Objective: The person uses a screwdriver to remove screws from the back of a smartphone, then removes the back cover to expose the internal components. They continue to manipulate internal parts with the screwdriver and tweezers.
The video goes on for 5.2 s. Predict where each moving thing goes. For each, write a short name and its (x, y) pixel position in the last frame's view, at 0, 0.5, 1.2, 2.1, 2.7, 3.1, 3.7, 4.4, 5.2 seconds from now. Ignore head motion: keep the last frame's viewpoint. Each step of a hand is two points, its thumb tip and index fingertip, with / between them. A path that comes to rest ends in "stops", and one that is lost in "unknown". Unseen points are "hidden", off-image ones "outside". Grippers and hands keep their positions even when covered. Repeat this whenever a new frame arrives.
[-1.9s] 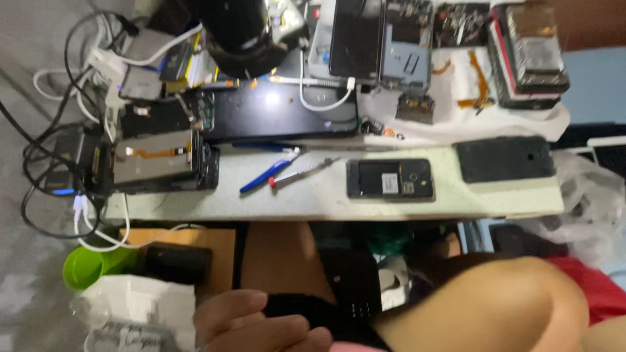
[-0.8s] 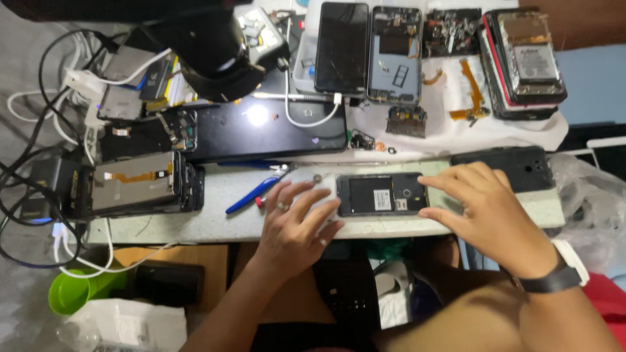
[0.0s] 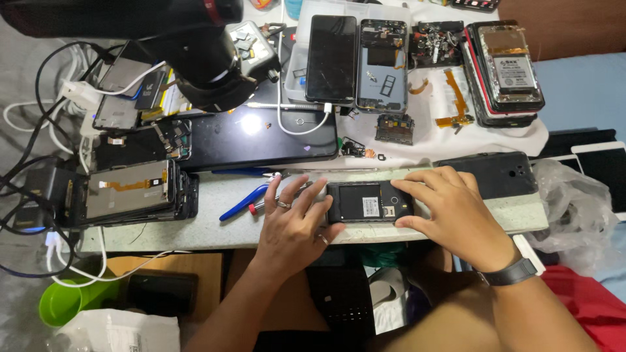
silver screwdriver with red cap: (278, 198) (267, 206) (311, 189) (340, 193) (341, 194) (342, 196) (335, 190) (345, 184) (353, 217)
left hand: (345, 226)/(326, 203) (249, 205)/(241, 203) (299, 194)/(297, 189) (317, 196)/(322, 190) (315, 197)/(321, 193) (315, 197)/(321, 192) (310, 195)/(318, 190) (344, 189)/(343, 177) (343, 212)/(342, 199)
right hand: (399, 226)/(395, 183) (406, 190)/(403, 159) (364, 197)/(363, 173) (358, 199)/(364, 191) (361, 196)/(365, 190) (361, 194)/(363, 188) (365, 190)/(363, 182) (374, 171)/(366, 164) (358, 194)/(353, 192)

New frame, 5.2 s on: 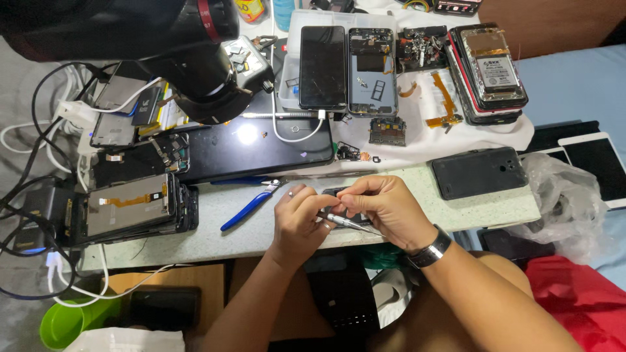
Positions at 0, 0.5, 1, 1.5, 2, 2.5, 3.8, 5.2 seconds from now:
silver screwdriver with red cap: (341, 220) (335, 223) (328, 216) (327, 213) (322, 221) (339, 217) (348, 216) (356, 197)
left hand: (334, 216)/(332, 202) (338, 212)/(331, 208) (333, 220)/(328, 215) (326, 217)/(323, 210) (335, 213)/(328, 211) (337, 202)/(331, 201) (343, 211)/(343, 199) (360, 203)/(344, 195)
right hand: (348, 197)/(343, 195) (341, 204)/(338, 201) (340, 208)/(337, 208) (338, 208)/(336, 205) (343, 201)/(337, 205) (457, 31)/(455, 33) (371, 201)/(363, 186) (381, 202)/(383, 195)

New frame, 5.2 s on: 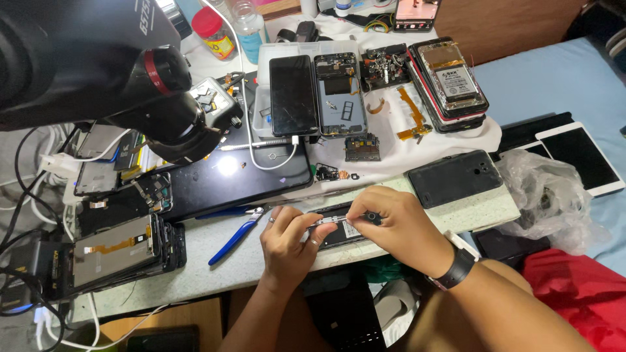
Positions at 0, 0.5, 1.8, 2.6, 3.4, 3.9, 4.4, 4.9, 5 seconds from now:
silver screwdriver with red cap: (331, 220) (328, 221) (326, 218) (278, 196) (271, 213) (272, 226) (263, 206) (297, 202) (297, 201)
left hand: (336, 225)/(318, 219) (335, 227)/(317, 217) (332, 226)/(314, 218) (275, 211)/(272, 203) (267, 229)/(257, 221) (273, 236)/(263, 229) (264, 205)/(245, 186) (296, 189)/(281, 181) (295, 189)/(281, 181)
right hand: (354, 222)/(356, 215) (352, 226)/(356, 220) (359, 223)/(359, 215) (370, 243)/(354, 198) (370, 240)/(356, 193) (369, 238)/(356, 192) (370, 243)/(352, 195) (328, 249)/(315, 211) (328, 249)/(315, 211)

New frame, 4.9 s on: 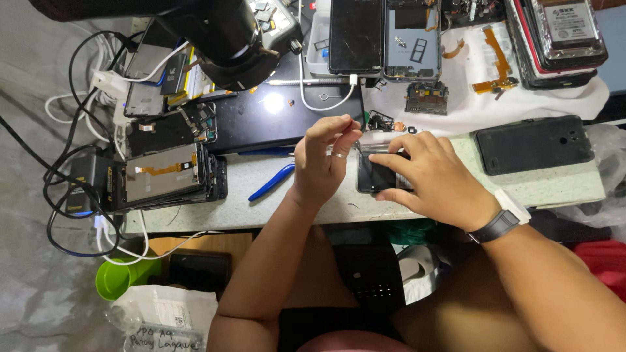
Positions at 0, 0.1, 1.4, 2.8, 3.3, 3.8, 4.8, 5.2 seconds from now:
left hand: (357, 132)/(344, 120) (356, 132)/(344, 120) (359, 129)/(351, 110) (367, 142)/(358, 124) (366, 144)/(357, 113) (369, 146)/(350, 123) (368, 149)/(367, 121) (371, 149)/(365, 119)

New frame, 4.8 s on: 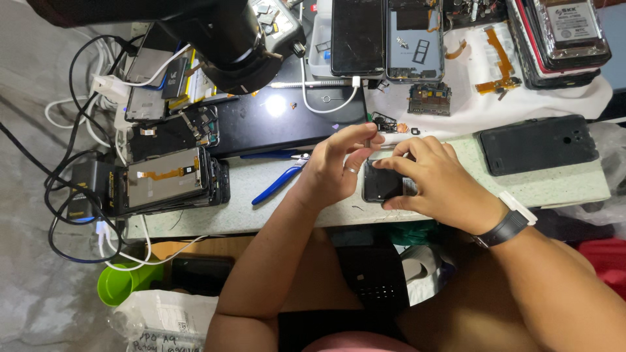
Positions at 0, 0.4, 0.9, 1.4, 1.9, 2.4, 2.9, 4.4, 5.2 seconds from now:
silver screwdriver with red cap: (369, 143) (367, 140) (370, 143) (368, 142) (362, 138) (365, 145) (361, 142) (350, 147) (372, 158)
left hand: (372, 153)/(370, 125) (374, 152)/(368, 123) (375, 151)/(369, 132) (378, 146)/(371, 130) (382, 145)/(367, 120) (389, 147)/(365, 127) (378, 146)/(363, 121) (366, 153)/(337, 130) (368, 164)/(375, 152)

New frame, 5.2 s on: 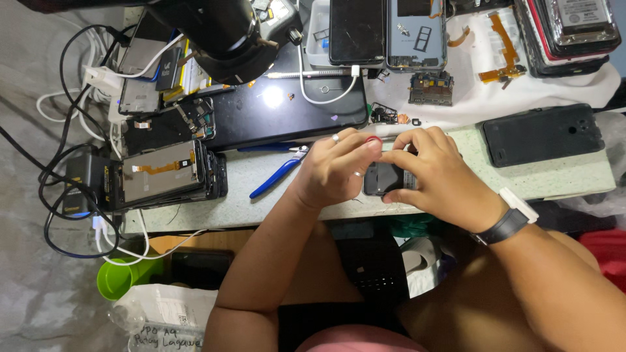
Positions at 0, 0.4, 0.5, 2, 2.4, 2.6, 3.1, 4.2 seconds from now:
silver screwdriver with red cap: (373, 149) (371, 140) (369, 138) (370, 133) (369, 131) (369, 129) (368, 128) (349, 117)
left hand: (368, 154)/(376, 142) (378, 147)/(369, 124) (380, 147)/(369, 119) (390, 136)/(374, 110) (379, 139)/(369, 114) (379, 143)/(368, 115) (375, 142)/(363, 113) (362, 120)/(319, 91)
right hand: (387, 202)/(378, 159) (389, 204)/(379, 164) (389, 205)/(379, 164) (386, 202)/(378, 161) (386, 201)/(381, 161) (386, 202)/(381, 162) (388, 201)/(381, 161) (386, 154)/(394, 153)

